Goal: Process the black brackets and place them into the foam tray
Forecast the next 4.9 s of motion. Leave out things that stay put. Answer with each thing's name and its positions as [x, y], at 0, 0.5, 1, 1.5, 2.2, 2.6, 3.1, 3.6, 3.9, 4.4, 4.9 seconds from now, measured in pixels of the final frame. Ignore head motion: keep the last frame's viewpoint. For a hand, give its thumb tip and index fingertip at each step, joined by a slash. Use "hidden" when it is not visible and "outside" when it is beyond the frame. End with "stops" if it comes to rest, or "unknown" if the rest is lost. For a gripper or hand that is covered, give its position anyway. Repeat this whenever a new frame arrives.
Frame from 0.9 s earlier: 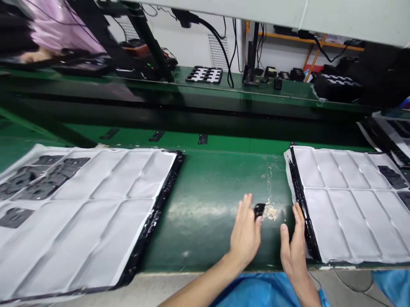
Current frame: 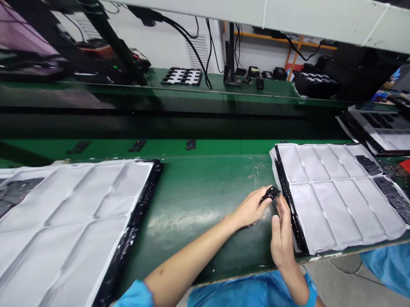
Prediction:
black plastic bracket: [270, 194] [237, 222] [222, 228] [221, 221] [238, 205] [245, 204] [251, 206] [251, 209] [260, 208] [259, 207] [249, 202]
left hand: [271, 198]/[275, 193] [236, 225]/[233, 237] [217, 234]/[213, 249] [214, 226]/[211, 238] [228, 201]/[227, 216] [236, 200]/[234, 212] [241, 200]/[239, 212] [241, 209]/[240, 217] [244, 219]/[247, 220] [255, 212]/[262, 211] [247, 203]/[249, 210]
right hand: [278, 215]/[281, 197] [246, 218]/[241, 218] [230, 220]/[224, 228] [228, 216]/[222, 221] [244, 205]/[238, 210] [252, 206]/[244, 206] [258, 210]/[254, 220] [259, 212]/[255, 224] [268, 208]/[264, 218] [268, 208]/[263, 217] [268, 214]/[264, 199]

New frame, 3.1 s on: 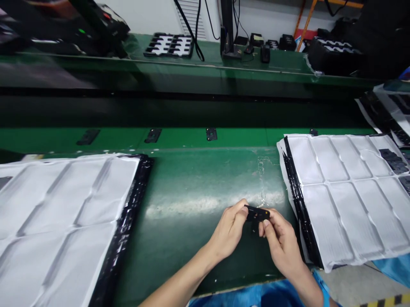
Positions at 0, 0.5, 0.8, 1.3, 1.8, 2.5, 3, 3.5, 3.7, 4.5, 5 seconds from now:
black plastic bracket: [257, 213] [257, 218] [267, 215] [267, 214] [255, 210] [255, 222] [253, 223] [253, 224] [252, 226] [245, 233] [238, 237]
left hand: [245, 206]/[243, 221] [245, 216]/[244, 227] [249, 226]/[252, 228] [262, 220]/[270, 219] [252, 210]/[255, 217] [253, 223]/[253, 240] [250, 224]/[247, 239] [252, 228]/[251, 240] [250, 229]/[249, 242] [239, 224]/[234, 246] [233, 221]/[230, 243]
right hand: [265, 219]/[261, 231] [267, 221]/[262, 234] [277, 217]/[272, 227] [277, 216]/[271, 226] [277, 224]/[272, 206] [267, 215]/[265, 214] [265, 216]/[262, 217] [266, 215]/[263, 218] [265, 215]/[264, 220] [258, 225]/[256, 224] [254, 237]/[250, 231]

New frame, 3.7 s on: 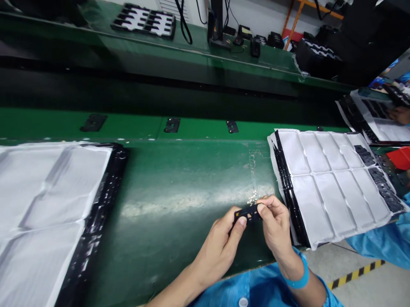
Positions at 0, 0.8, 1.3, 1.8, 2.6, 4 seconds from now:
black plastic bracket: [247, 213] [243, 219] [236, 223] [236, 223] [222, 216] [194, 172]
black plastic bracket: [94, 123] [94, 123] [94, 123] [94, 123] [94, 123] [150, 120]
left hand: [244, 217]/[243, 230] [233, 213]/[228, 235] [226, 211]/[223, 232] [225, 217]/[224, 236] [214, 214]/[212, 234] [158, 121]/[151, 117]
right hand: [259, 204]/[257, 209] [252, 213]/[249, 213] [248, 225]/[244, 220] [245, 215]/[242, 211] [229, 220]/[228, 216] [228, 222]/[222, 225]

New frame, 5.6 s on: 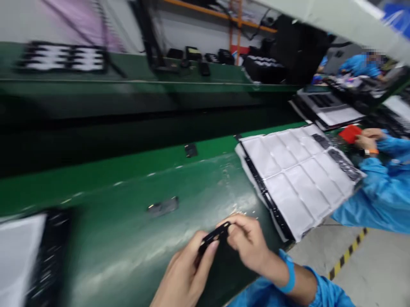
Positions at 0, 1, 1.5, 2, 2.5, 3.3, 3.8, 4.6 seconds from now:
black plastic bracket: [215, 236] [198, 248] [197, 251] [196, 251] [195, 254] [198, 251] [198, 252] [203, 237]
left hand: [216, 244]/[212, 258] [207, 251]/[202, 270] [205, 255]/[201, 273] [206, 256]/[201, 273] [205, 256]/[198, 277] [206, 255]/[204, 270] [208, 254]/[204, 269] [211, 241]/[209, 252]
right hand: [225, 229]/[215, 237] [222, 234]/[219, 245] [223, 237]/[220, 246] [221, 236]/[221, 249] [219, 237]/[219, 250] [221, 239]/[219, 250] [221, 238]/[217, 253] [244, 227]/[226, 222]

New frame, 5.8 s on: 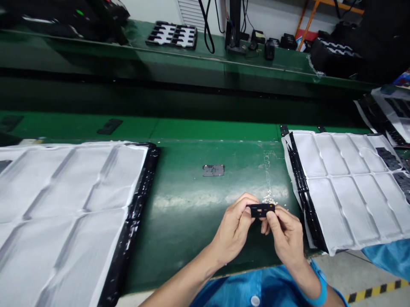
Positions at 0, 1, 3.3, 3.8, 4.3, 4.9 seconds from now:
black plastic bracket: [261, 210] [262, 206] [228, 212] [251, 232] [257, 235] [258, 231]
left hand: [253, 204]/[261, 216] [252, 209]/[262, 214] [219, 215]/[222, 222] [244, 233]/[244, 238] [253, 237]/[256, 250] [252, 234]/[255, 245]

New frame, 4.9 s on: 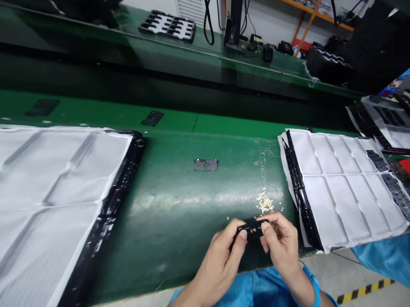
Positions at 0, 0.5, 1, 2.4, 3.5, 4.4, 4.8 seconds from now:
black plastic bracket: [252, 229] [250, 232] [248, 238] [242, 240] [202, 167] [206, 166] [206, 166]
black plastic bracket: [152, 119] [152, 119] [152, 119] [152, 119] [152, 119] [219, 129] [280, 213]
left hand: [247, 232]/[249, 245] [242, 233]/[245, 247] [238, 236]/[238, 256] [233, 231]/[229, 254] [196, 169]/[196, 168] [219, 139]/[219, 140] [258, 207]/[250, 223]
right hand: [262, 222]/[255, 226] [260, 221]/[255, 229] [258, 228]/[254, 236] [250, 228]/[247, 238] [238, 229]/[232, 225] [248, 220]/[242, 213] [268, 202]/[258, 194]

